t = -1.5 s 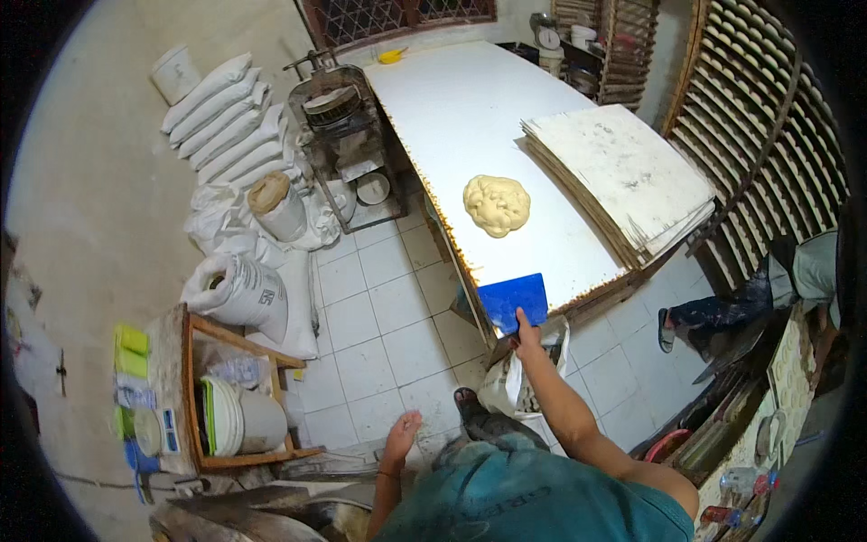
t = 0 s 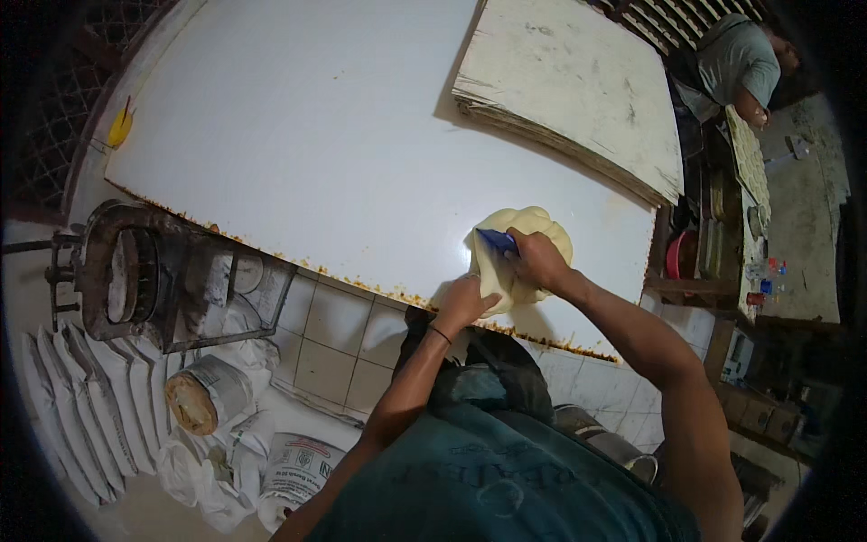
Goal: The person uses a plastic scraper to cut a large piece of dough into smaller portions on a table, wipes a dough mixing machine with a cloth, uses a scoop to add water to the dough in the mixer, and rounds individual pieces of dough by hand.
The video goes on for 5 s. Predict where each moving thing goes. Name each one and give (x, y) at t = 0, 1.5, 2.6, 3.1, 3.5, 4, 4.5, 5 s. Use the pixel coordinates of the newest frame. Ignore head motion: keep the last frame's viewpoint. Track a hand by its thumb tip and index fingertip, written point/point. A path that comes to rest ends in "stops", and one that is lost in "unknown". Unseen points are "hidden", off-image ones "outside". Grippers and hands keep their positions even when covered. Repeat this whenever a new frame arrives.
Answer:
blue plastic scraper: (496, 241) (627, 247) (592, 296) (495, 241) (513, 278) (583, 285) (622, 365) (593, 285)
main lump of dough: (520, 255) (564, 244) (517, 269) (520, 260) (535, 250) (535, 250) (535, 250) (515, 288)
oblong dough piece: hidden (428, 266) (405, 227) stops
wedge-shaped dough piece: hidden hidden hidden hidden (467, 310) (473, 320) (449, 242) (445, 254)
left hand: (496, 297)/(483, 286) (431, 279)/(412, 229) (480, 283)/(474, 278) (473, 295)/(465, 287) (470, 321)/(462, 309) (491, 340)/(483, 328) (496, 254)/(479, 220) (524, 311)/(533, 286)
right hand: (512, 256)/(511, 242) (645, 249)/(644, 239) (605, 307)/(609, 303) (500, 270)/(501, 258) (530, 304)/(533, 288) (595, 301)/(597, 289) (635, 382)/(634, 375) (602, 317)/(603, 290)

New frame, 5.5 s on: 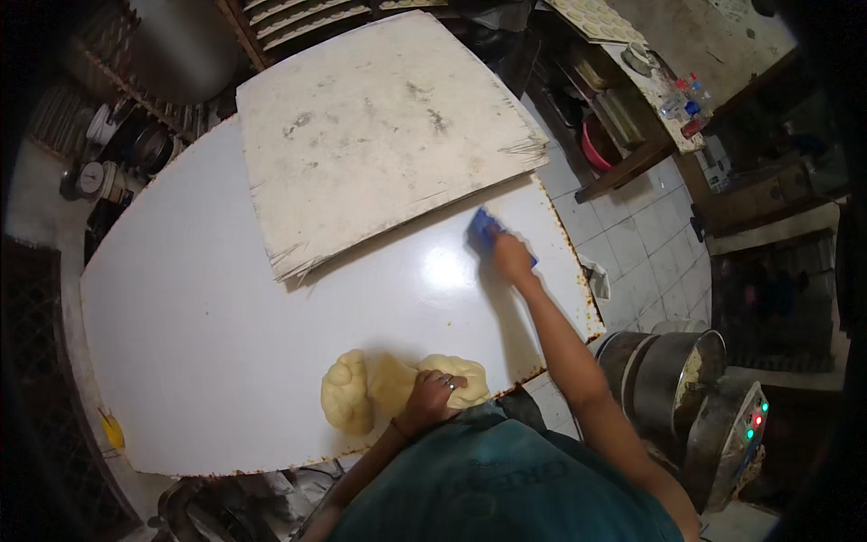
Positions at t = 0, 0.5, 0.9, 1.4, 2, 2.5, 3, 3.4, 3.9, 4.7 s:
blue plastic scraper: (493, 233) (546, 246) (439, 274) (537, 293) (647, 276) (535, 239) (653, 357) (554, 482) (588, 510) outside
main lump of dough: (454, 379) (459, 376) (451, 378) (457, 377) (456, 378) (456, 377) (469, 307) hidden hidden hidden
yellow cloth: hidden hidden hidden hidden hidden hidden hidden (750, 474) (750, 474) (745, 506)
left hand: (467, 405)/(467, 384) (471, 403)/(468, 381) (468, 408)/(464, 385) (474, 405)/(471, 382) (470, 407)/(472, 386) (470, 406)/(473, 386) (491, 239)/(487, 227) (628, 374)/(630, 364) (728, 484)/(736, 482) (750, 504)/(761, 501)
right hand: (506, 250)/(501, 233) (555, 272)/(550, 245) (424, 291)/(425, 267) (531, 311)/(535, 284) (648, 285)/(650, 269) (516, 247)/(519, 229) (652, 376)/(654, 373) (554, 485)/(556, 484) (579, 514)/(579, 515) outside

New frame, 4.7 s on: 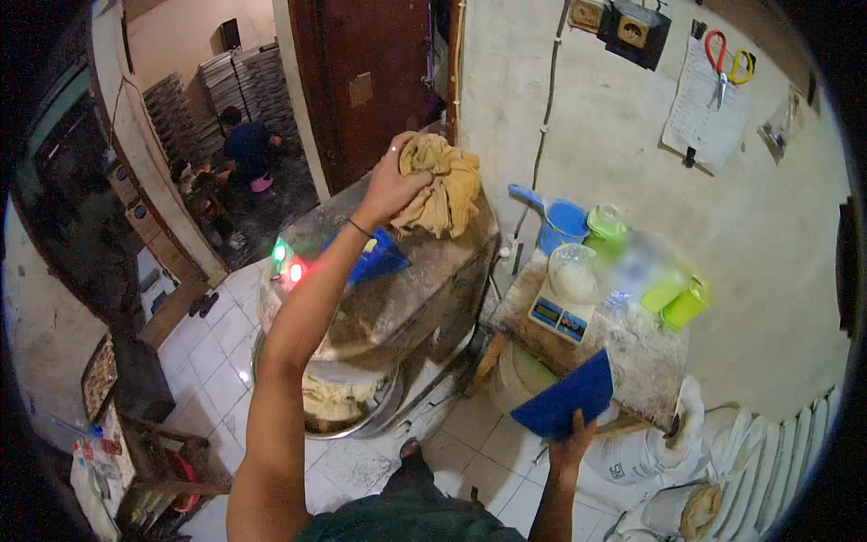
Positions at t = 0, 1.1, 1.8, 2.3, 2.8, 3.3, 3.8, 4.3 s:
blue plastic scraper: (566, 398) (614, 480) (567, 476) (606, 477) (562, 504) (518, 452) (531, 417) (387, 446)
yellow cloth: (438, 184) (509, 451) (493, 464) (506, 446) (494, 447) (447, 347) (404, 189) (382, 187)
left hand: (428, 175)/(415, 138) (501, 441)/(521, 429) (521, 452)/(533, 435) (493, 436)/(509, 420) (529, 459)/(528, 434) (424, 326)/(444, 307) (412, 183)/(411, 170) (403, 488)/(400, 480)
right hand: (578, 412)/(585, 394) (615, 495)/(624, 476) (591, 476)/(584, 458) (611, 487)/(618, 469) (590, 503)/(591, 481) (536, 446)/(531, 437) (552, 419)/(552, 409) (414, 447)/(391, 442)

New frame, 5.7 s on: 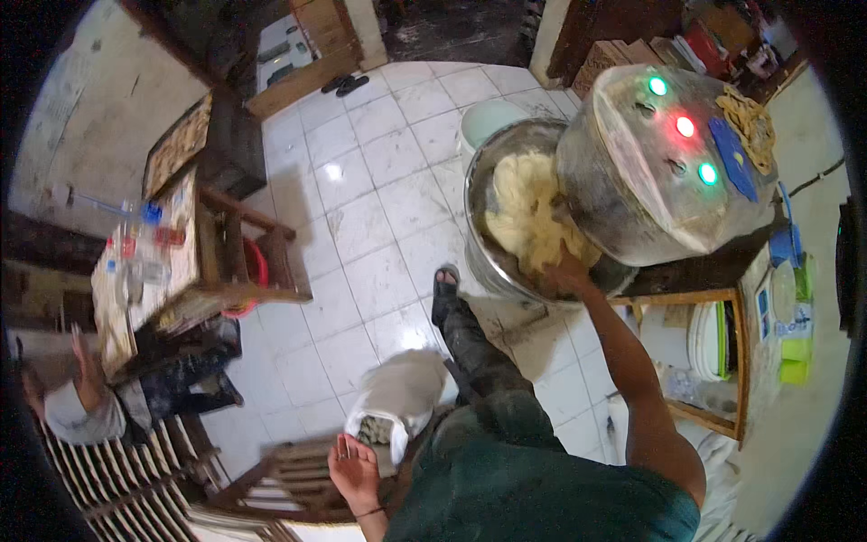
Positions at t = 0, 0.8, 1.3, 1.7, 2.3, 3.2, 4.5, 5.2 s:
teal plastic water scoop: hidden (507, 144) (507, 144) (507, 144) (501, 168) (516, 140) (540, 271) (553, 285)
left hand: (332, 449)/(339, 440) (298, 267)/(301, 272) (328, 105)/(331, 112) (326, 134)/(328, 145) (354, 134)/(352, 144) (335, 135)/(335, 143) (352, 137)/(352, 143) (342, 140)/(342, 148)
right hand: (545, 265)/(563, 247) (489, 244)/(521, 232) (507, 112)/(495, 116) (496, 158)/(489, 162) (478, 165)/(481, 180) (480, 138)/(486, 139) (493, 243)/(509, 257) (501, 257)/(515, 270)

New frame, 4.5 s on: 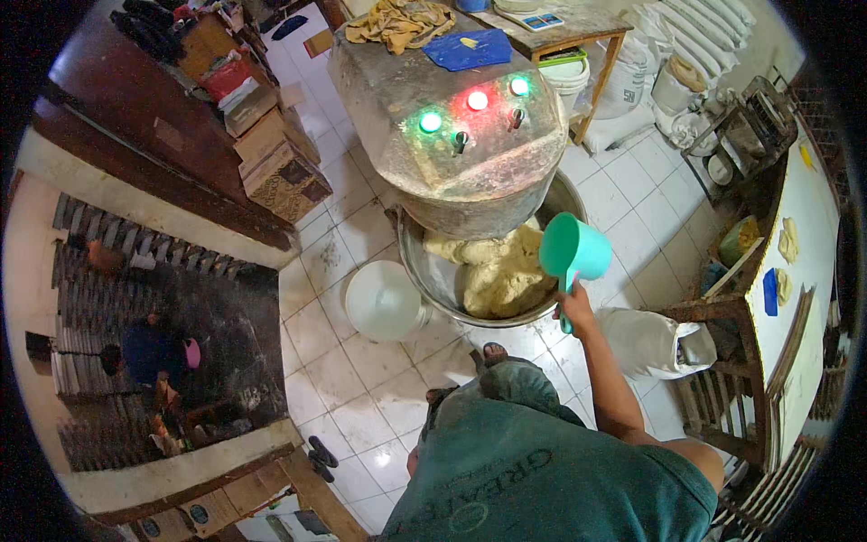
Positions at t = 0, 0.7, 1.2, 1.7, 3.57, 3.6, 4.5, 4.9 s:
teal plastic water scoop: (574, 249) (587, 237) (643, 221) (612, 215) (624, 213) (630, 213) (627, 215) (683, 247)
left hand: (420, 449)/(423, 448) (423, 458)/(428, 456) (422, 469)/(428, 466) (418, 468)/(422, 465) (423, 466)/(425, 464) (423, 467)/(425, 464) (419, 465)/(421, 463) (400, 456)/(402, 454)
right hand: (558, 295)/(561, 278) (575, 286)/(577, 272) (621, 258)/(622, 253) (608, 252)/(604, 248) (627, 248)/(621, 240) (633, 246)/(627, 237) (624, 254)/(620, 249) (637, 273)/(652, 257)

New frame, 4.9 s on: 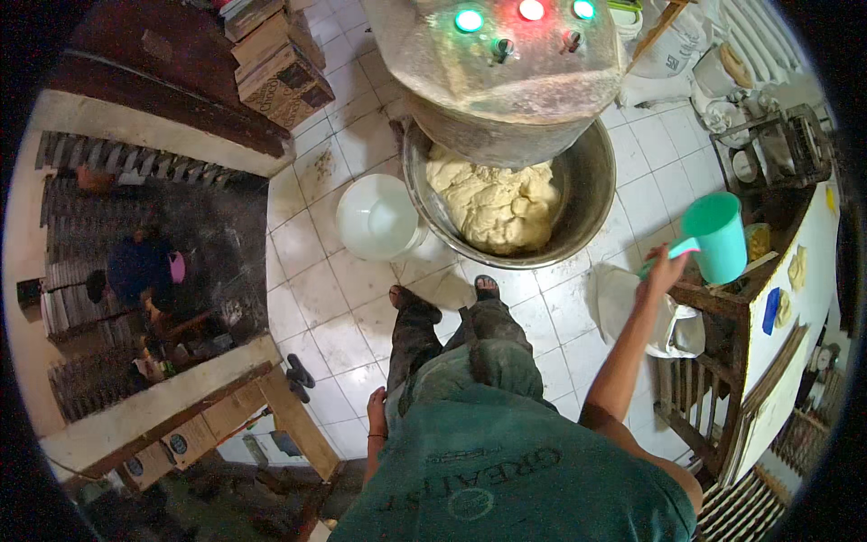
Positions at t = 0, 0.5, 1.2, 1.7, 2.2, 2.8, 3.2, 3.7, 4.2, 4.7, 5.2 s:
teal plastic water scoop: (713, 237) (612, 195) (375, 231) (392, 232) (392, 232) hidden hidden hidden hidden hidden hidden
left hand: (380, 390)/(382, 387) (307, 373)/(313, 369) (305, 389)/(313, 387) (316, 344)/(321, 340) (395, 348)/(395, 344) (483, 308)/(483, 303) (577, 265)/(577, 261) (542, 354)/(534, 348) (567, 384)/(559, 381) (545, 428)/(537, 419) (563, 404)/(555, 395)
right hand: (662, 248)/(681, 236) (571, 213)/(574, 208) (365, 246)/(369, 246) (478, 342)/(473, 338) (535, 412)/(530, 409) (602, 387)/(598, 383) (687, 366)/(684, 359) (769, 299)/(780, 300) (773, 306)/(774, 308) (771, 298)/(775, 294) (773, 300)/(783, 300)

